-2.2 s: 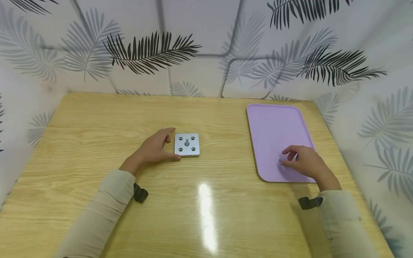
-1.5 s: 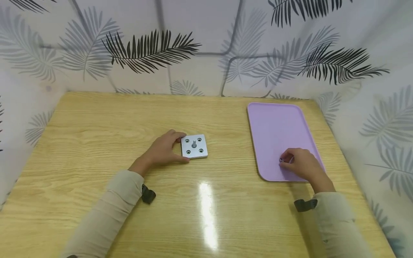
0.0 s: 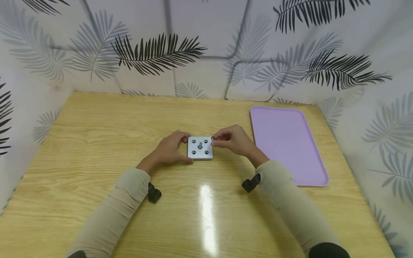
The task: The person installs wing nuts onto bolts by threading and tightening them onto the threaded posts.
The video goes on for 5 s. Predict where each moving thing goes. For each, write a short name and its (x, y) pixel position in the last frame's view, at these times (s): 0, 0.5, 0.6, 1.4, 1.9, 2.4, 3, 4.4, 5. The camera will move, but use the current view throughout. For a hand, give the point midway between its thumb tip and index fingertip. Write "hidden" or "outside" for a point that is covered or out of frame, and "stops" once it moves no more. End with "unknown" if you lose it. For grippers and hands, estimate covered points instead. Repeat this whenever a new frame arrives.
metal wing nut: (213, 139) (202, 142) stops
right hand: (213, 142) (204, 141) (203, 142) (201, 143) (201, 145) (204, 136) (200, 140) (201, 139) (203, 140)

